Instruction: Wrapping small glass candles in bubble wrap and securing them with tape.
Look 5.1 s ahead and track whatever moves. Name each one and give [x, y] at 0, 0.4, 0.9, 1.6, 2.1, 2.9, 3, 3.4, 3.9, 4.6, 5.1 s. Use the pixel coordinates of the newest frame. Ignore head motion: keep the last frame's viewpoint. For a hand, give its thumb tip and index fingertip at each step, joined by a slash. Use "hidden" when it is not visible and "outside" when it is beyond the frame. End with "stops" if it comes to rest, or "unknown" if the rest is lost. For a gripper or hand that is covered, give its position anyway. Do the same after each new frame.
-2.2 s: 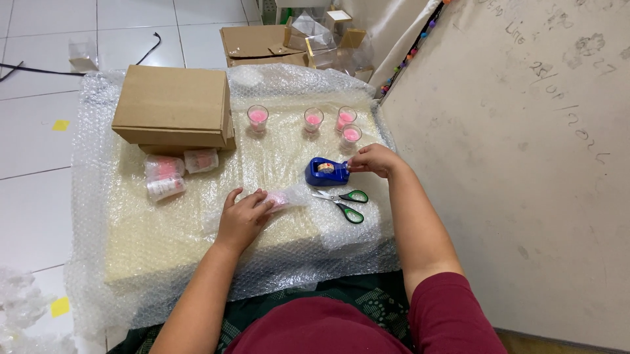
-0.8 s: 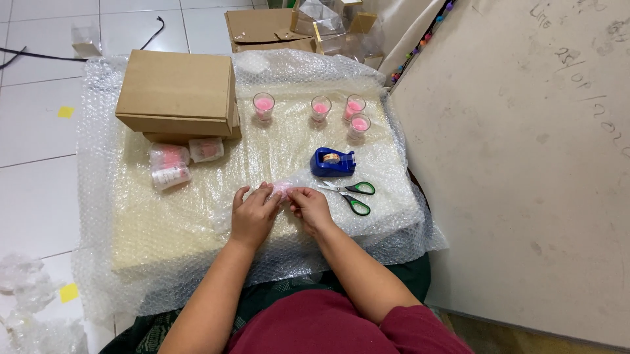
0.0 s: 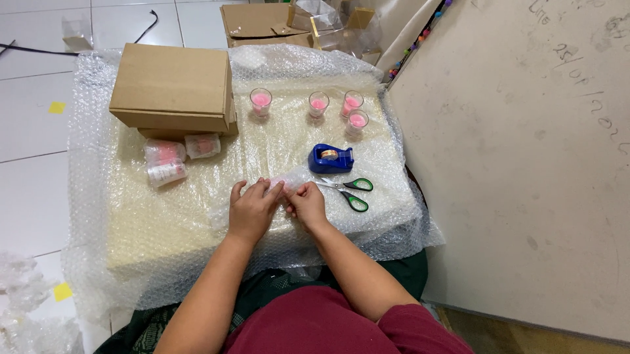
pink glass candle in bubble wrap: [283, 187] [280, 185] [280, 184] [306, 185] [309, 186] [307, 189] [308, 187] [300, 203] [293, 207] [293, 208] [294, 214]
left hand: [280, 195]/[281, 185] [276, 193]/[276, 178] [277, 191]/[276, 177] [263, 193]/[258, 181] [239, 220]/[247, 183] [228, 208]/[254, 200] [218, 206]/[243, 188] [304, 222]/[295, 184] [293, 211]/[288, 197] [308, 220]/[272, 216] [283, 213]/[283, 205]
right hand: [285, 188]/[300, 192] [287, 192]/[296, 191] [283, 200]/[296, 188] [317, 186]/[317, 182] [329, 182]/[326, 184] [319, 194]/[320, 184] [314, 197]/[323, 172] [289, 220]/[308, 196] [284, 221]/[302, 194] [287, 219]/[304, 199] [284, 224]/[299, 200]

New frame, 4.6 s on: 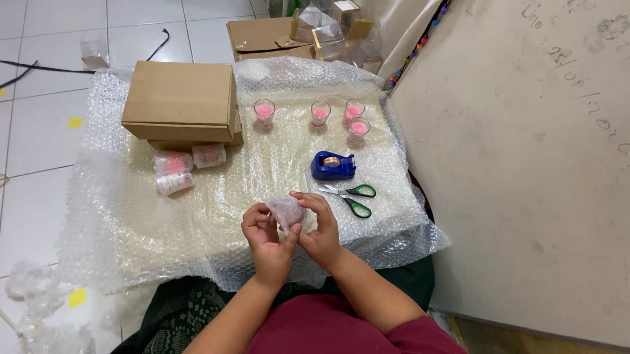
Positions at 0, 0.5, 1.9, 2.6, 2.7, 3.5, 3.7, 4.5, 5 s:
pink glass candle in bubble wrap: [287, 213] [287, 218] [276, 211] [277, 213] [277, 214] [279, 230] [279, 230] [284, 226] [284, 227]
left hand: [302, 225]/[267, 222] [276, 217]/[275, 210] [273, 220]/[261, 192] [280, 222]/[273, 215] [282, 224]/[276, 215] [276, 223]/[282, 210] [277, 227]/[285, 207] [291, 235]/[295, 224] [301, 253]/[296, 231]
right hand: [281, 224]/[297, 204] [279, 229]/[292, 205] [272, 234]/[272, 219] [276, 234]/[284, 213] [277, 235]/[285, 212] [281, 245]/[286, 222] [282, 243]/[287, 221] [285, 241]/[291, 216] [289, 239]/[291, 217]

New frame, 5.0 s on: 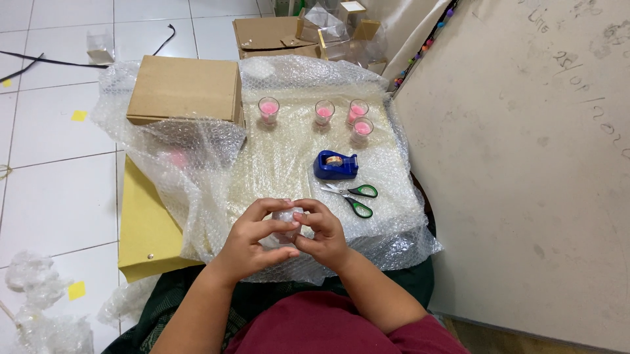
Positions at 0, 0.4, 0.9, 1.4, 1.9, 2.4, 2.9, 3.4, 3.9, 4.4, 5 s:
pink glass candle in bubble wrap: [285, 224] [285, 224] [288, 219] [287, 215] [287, 216] [278, 216] [278, 219] [276, 219] [280, 218] [280, 214] [281, 208]
left hand: [301, 251]/[297, 228] [294, 233]/[295, 211] [291, 223]/[294, 202] [291, 223]/[296, 209] [293, 225]/[299, 207] [282, 221]/[286, 209] [282, 225]/[286, 214] [281, 226]/[285, 215] [285, 226]/[289, 214] [287, 223]/[290, 213] [293, 218]/[293, 210]
right hand: [290, 236]/[293, 214] [286, 238]/[290, 222] [290, 232]/[292, 211] [292, 232]/[296, 217] [295, 231]/[298, 219] [318, 186]/[320, 165] [346, 156]/[348, 156] [349, 158]/[355, 157] [364, 152]/[360, 155] [359, 160]/[361, 159] [303, 206]/[307, 210]

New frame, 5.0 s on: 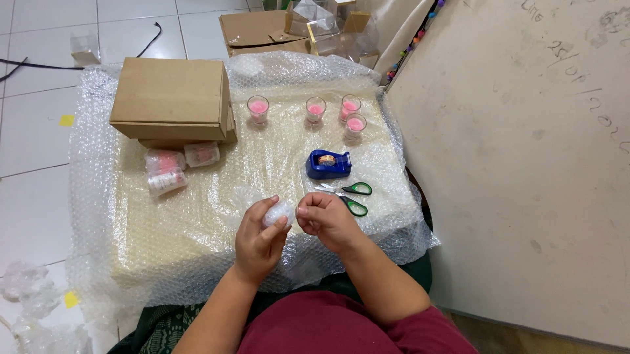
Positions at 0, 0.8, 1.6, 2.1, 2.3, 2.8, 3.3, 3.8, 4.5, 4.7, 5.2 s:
pink glass candle in bubble wrap: [276, 214] [270, 215] [271, 215] [273, 220] [276, 221] [272, 220] [276, 229] [273, 223] [272, 229] [275, 231] [277, 234]
left hand: [289, 223]/[288, 216] [286, 221]/[288, 217] [287, 226]/[278, 210] [291, 236]/[282, 215] [288, 239]/[278, 215] [261, 227]/[252, 201] [246, 227]/[249, 187] [244, 220]/[248, 193] [288, 247]/[267, 214] [290, 246]/[271, 216] [294, 250]/[277, 219]
right hand: [298, 210]/[303, 214] [288, 221]/[293, 223] [292, 226]/[292, 222] [285, 230]/[300, 208] [281, 231]/[298, 214] [286, 230]/[300, 216] [290, 220]/[295, 197] [277, 239]/[278, 206] [340, 159]/[340, 151] [341, 155]/[341, 154] [342, 158]/[349, 159]

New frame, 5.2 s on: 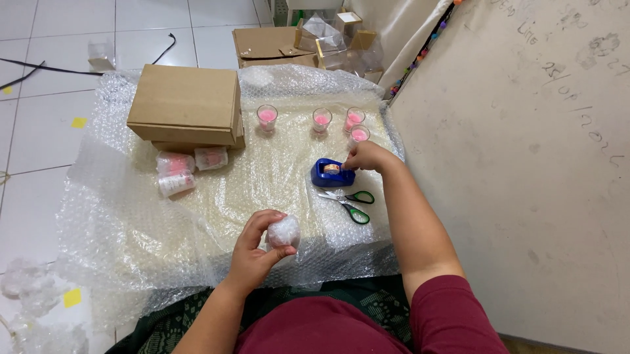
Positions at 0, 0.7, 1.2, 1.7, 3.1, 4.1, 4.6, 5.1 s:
left hand: [297, 250]/[283, 219] [298, 253]/[285, 220] [298, 251]/[282, 219] [303, 252]/[290, 222] [298, 260]/[286, 225] [295, 238]/[272, 203] [294, 237]/[284, 214] [292, 239]/[290, 220]
right hand: [346, 167]/[352, 168] [362, 166]/[358, 166] [364, 158]/[362, 160] [313, 233]/[311, 229] [302, 237]/[322, 237] [295, 244]/[296, 209] [295, 237]/[296, 200] [293, 237]/[291, 223]

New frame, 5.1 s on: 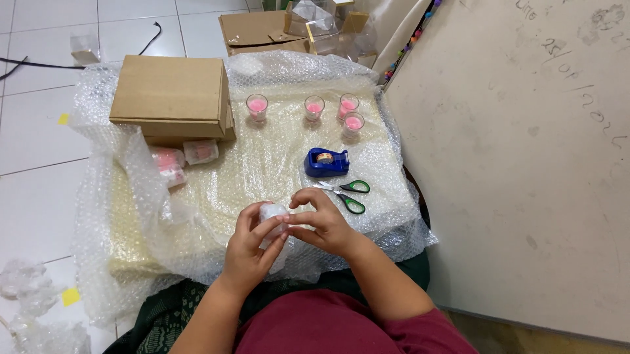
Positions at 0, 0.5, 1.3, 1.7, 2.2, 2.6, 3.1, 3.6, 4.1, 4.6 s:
left hand: [286, 236]/[283, 216] [283, 234]/[278, 221] [283, 235]/[277, 220] [285, 236]/[280, 222] [285, 234]/[278, 224] [284, 229]/[270, 221] [281, 225]/[269, 223] [280, 224]/[286, 225] [281, 227]/[283, 217] [285, 236]/[268, 211]
right hand: [287, 233]/[283, 219] [341, 149]/[341, 149] [355, 152]/[352, 154] [357, 156]/[356, 158] [352, 157]/[353, 159] [323, 179]/[324, 182] [290, 221]/[293, 221] [291, 224]/[294, 226] [287, 224]/[297, 236] [279, 220]/[301, 234]

